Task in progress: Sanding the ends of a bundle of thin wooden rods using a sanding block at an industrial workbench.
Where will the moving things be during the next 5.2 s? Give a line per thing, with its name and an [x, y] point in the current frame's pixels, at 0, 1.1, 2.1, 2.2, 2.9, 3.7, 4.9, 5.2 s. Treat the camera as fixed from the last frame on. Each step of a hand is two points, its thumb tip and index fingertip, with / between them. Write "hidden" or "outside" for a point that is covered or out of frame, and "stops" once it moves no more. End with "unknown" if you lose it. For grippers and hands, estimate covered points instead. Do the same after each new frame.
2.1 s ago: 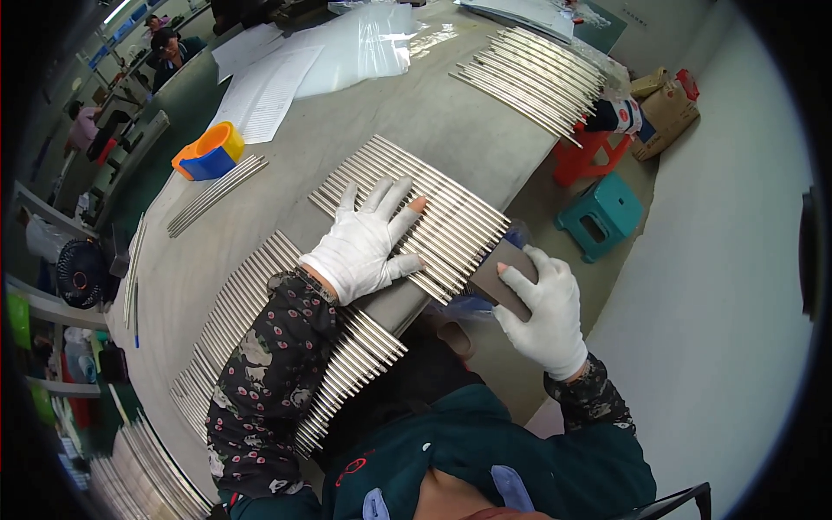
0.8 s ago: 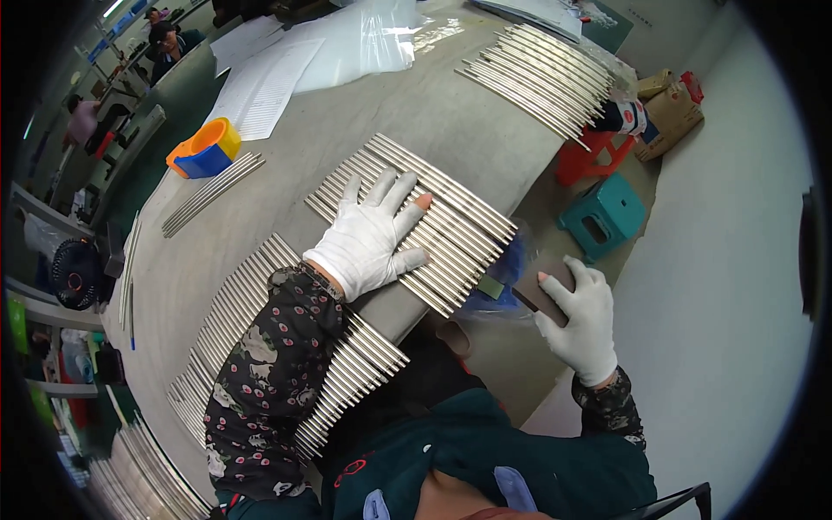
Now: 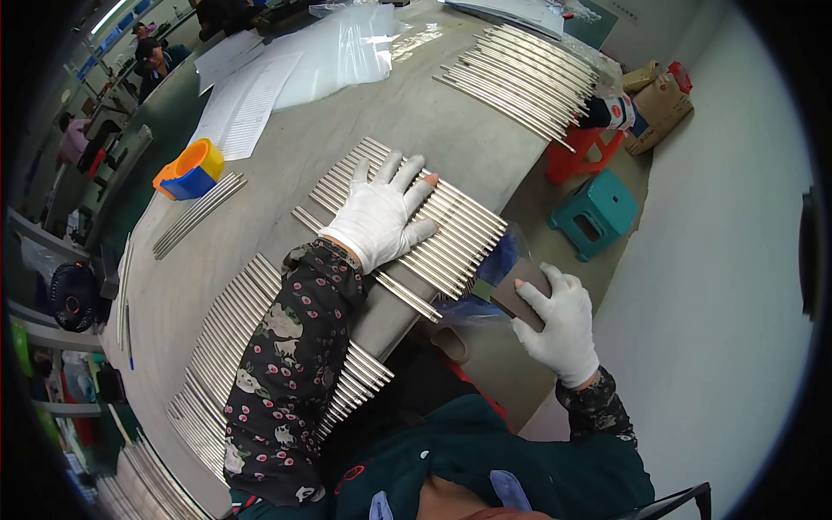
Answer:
dark brown sanding block: [521, 294] [513, 297] [512, 251] [519, 263] [521, 275] [507, 213] [490, 215] [489, 215]
bundle of thin shiny rods: [309, 342] [309, 342] [309, 342] [309, 342] [316, 322] [338, 306] stops
left hand: [435, 229]/[429, 177] [363, 247]/[354, 189] [369, 260]/[365, 199] [371, 281]/[368, 210] [342, 343]/[340, 273] unknown
right hand: [519, 322]/[521, 287] [511, 327]/[513, 289] [505, 288]/[509, 244] [516, 295]/[520, 253] [520, 308]/[523, 265] [494, 251]/[513, 198] [480, 252]/[495, 200] [479, 250]/[495, 200]

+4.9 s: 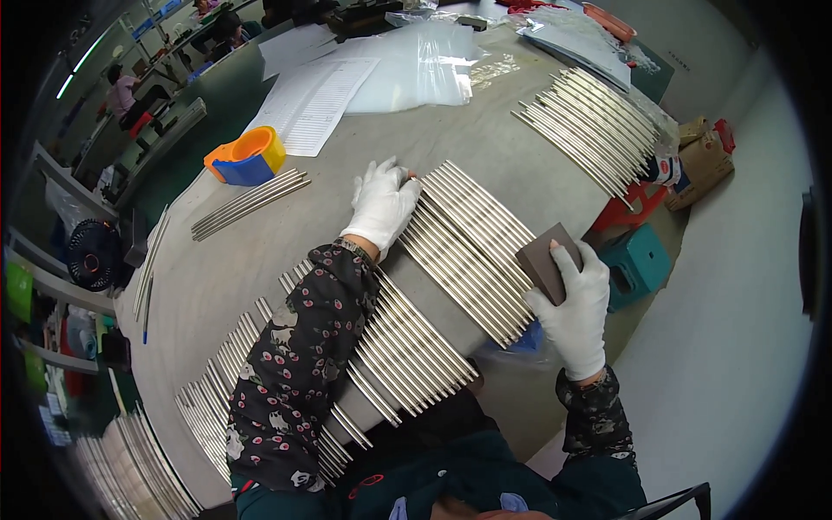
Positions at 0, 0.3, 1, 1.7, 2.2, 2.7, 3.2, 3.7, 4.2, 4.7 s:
dark brown sanding block: [549, 261] [548, 262] [497, 230] [486, 231] [483, 231] [498, 221] [498, 223] [502, 220] [515, 219] [544, 213]
left hand: [416, 188]/[413, 180] [421, 174]/[416, 169] [434, 183]/[425, 175] stops
right hand: [532, 296]/[556, 249] [531, 293]/[556, 248] [490, 265]/[502, 219] [481, 265]/[486, 218] [481, 262]/[488, 217] [492, 259]/[496, 209] [492, 251]/[499, 208] [495, 252]/[504, 208] [505, 247]/[514, 204] [531, 234]/[544, 193]

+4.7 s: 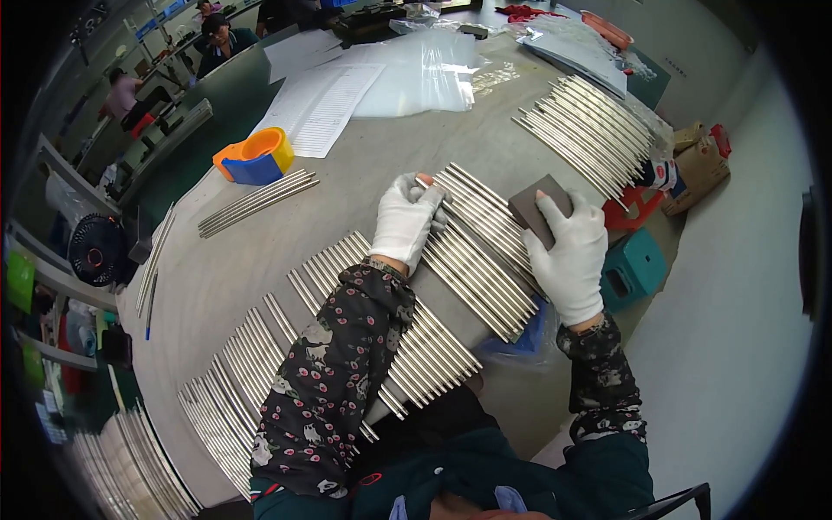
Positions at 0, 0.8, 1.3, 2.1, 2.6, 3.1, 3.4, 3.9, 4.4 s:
dark brown sanding block: [541, 211] [553, 219] [548, 220] [562, 175] [561, 175] [559, 176] [563, 175] [568, 180] [542, 214]
left hand: [437, 187]/[428, 179] [433, 183]/[423, 176] [436, 182]/[426, 176] [434, 184]/[417, 182] [466, 267]/[460, 214] [488, 238]/[480, 185] [475, 256]/[476, 199] [477, 255]/[475, 200] [485, 249]/[478, 198]
right hand: [529, 231]/[541, 192] [541, 241]/[557, 203] [535, 247]/[549, 207] [553, 192]/[565, 164] [552, 192]/[563, 163] [552, 192]/[564, 164] [554, 193]/[565, 165] [561, 198]/[574, 167] [537, 242]/[541, 202]

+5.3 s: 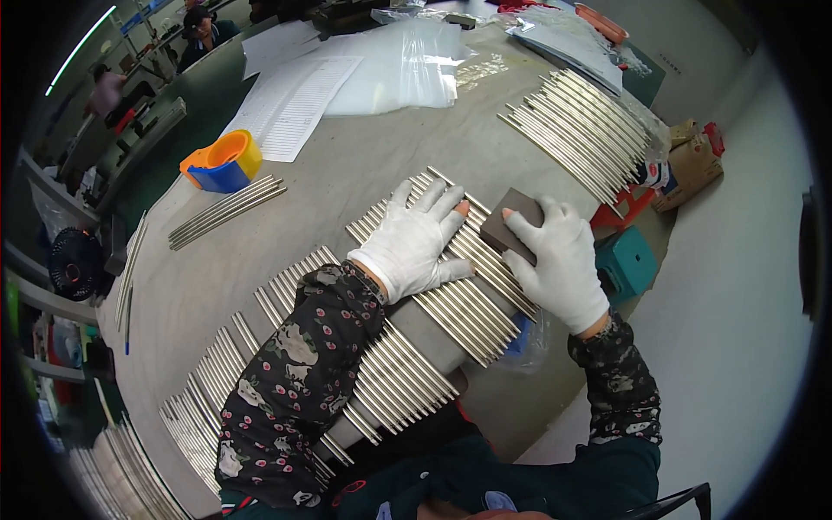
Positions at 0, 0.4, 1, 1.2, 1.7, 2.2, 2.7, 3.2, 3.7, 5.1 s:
dark brown sanding block: [512, 225] [530, 223] [485, 203] [509, 221] [505, 219] [515, 214] [471, 194] [522, 209] [568, 233] [585, 302]
left hand: [465, 267]/[454, 202] [467, 266]/[457, 202] [451, 255]/[432, 192] stops
right hand: [512, 255]/[510, 212] [526, 256]/[530, 213] [490, 237]/[488, 198] [509, 250]/[506, 210] [505, 251]/[499, 209] [514, 248]/[513, 206] [480, 226]/[472, 185] [522, 237]/[520, 196] [558, 261]/[572, 220] [574, 329]/[591, 290]

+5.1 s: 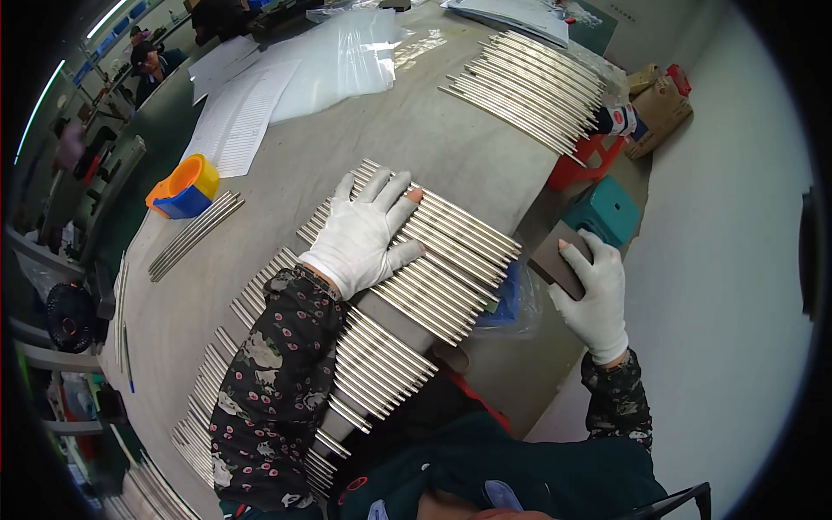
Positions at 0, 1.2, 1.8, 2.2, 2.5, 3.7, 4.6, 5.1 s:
dark brown sanding block: [560, 259] [526, 225] [545, 235] [545, 246] [500, 219] [535, 322] [536, 311] [540, 312]
bundle of thin shiny rods: [351, 341] [351, 341] [351, 341] [351, 341] [351, 341] [351, 341] [351, 341] [322, 322]
right hand: [555, 289]/[565, 246] [520, 258]/[526, 212] [542, 270]/[543, 226] [541, 284]/[547, 238] [498, 249]/[498, 210] [535, 350]/[537, 311] [535, 341]/[538, 301] [538, 343]/[543, 302]

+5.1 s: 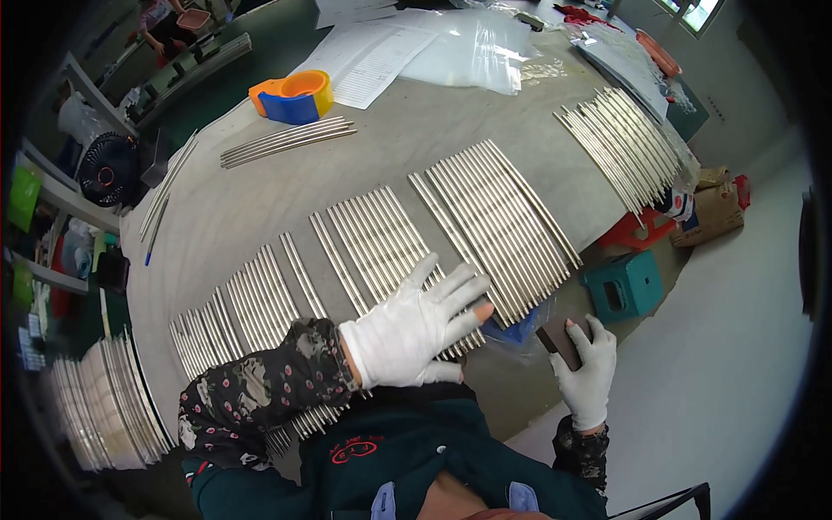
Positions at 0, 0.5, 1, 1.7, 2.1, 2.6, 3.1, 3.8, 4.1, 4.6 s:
dark brown sanding block: [566, 334] [555, 327] [552, 332] [561, 324] [557, 321] [536, 321] [532, 313] [499, 267] [466, 232] [478, 253]
bundle of thin shiny rods: [390, 266] [402, 261] [414, 255] [412, 252] [405, 264] [387, 281] stops
left hand: [456, 380]/[488, 305] [455, 386]/[482, 318] [471, 373]/[498, 308] [473, 371]/[502, 308] [424, 334]/[443, 263] [416, 282]/[421, 221] [420, 266]/[427, 209] [417, 271]/[418, 214] [425, 270]/[423, 212] [428, 279]/[422, 216]
right hand: [553, 361]/[571, 326] [545, 356]/[560, 322] [541, 358]/[556, 324] [549, 352]/[568, 315] [544, 352]/[566, 312] [521, 352]/[545, 308] [517, 344]/[541, 303] [487, 300]/[504, 253] [456, 263]/[466, 218] [471, 281]/[478, 237]

